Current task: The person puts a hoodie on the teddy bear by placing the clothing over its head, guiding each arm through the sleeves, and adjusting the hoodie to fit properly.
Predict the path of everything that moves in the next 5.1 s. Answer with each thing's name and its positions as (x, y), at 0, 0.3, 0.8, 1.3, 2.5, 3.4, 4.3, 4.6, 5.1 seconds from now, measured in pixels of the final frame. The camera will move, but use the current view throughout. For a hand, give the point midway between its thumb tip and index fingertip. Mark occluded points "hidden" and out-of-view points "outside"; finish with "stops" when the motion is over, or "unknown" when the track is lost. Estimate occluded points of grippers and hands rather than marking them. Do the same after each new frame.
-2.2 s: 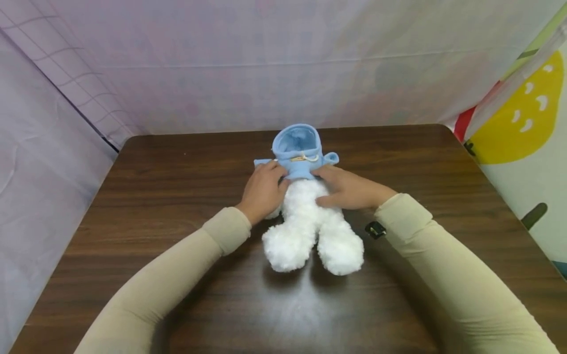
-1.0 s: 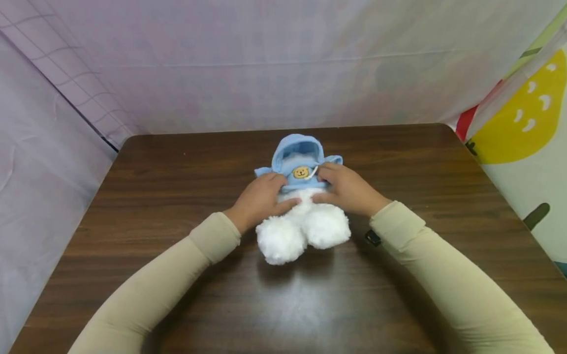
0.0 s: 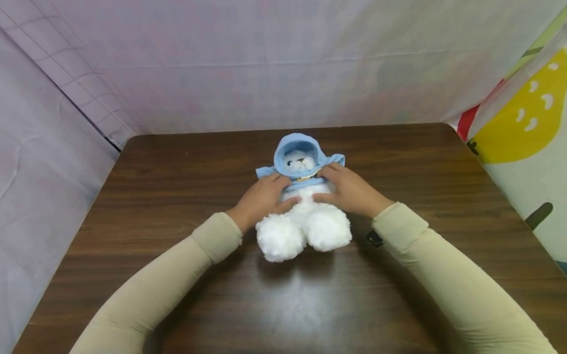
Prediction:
light blue toy hoodie: (300, 175) (302, 174) (304, 169) (301, 152) (285, 145) (292, 146) (294, 160) (296, 168) (295, 162)
left hand: (304, 194) (305, 191) (310, 192) (310, 187) (292, 185) (303, 178) (300, 191) (294, 194) (293, 190)
right hand: (321, 188) (322, 186) (341, 191) (336, 181) (319, 178) (320, 174) (317, 181) (318, 187) (320, 187)

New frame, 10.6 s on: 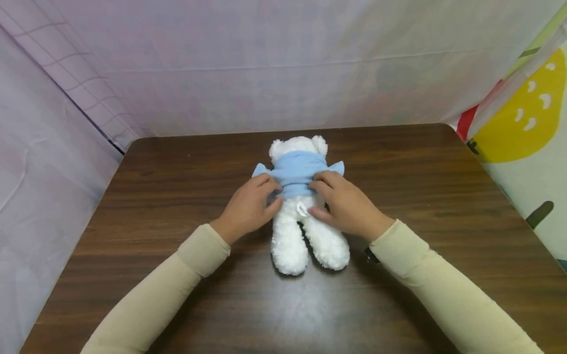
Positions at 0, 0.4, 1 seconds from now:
right hand: (317, 196) (320, 201) (328, 199)

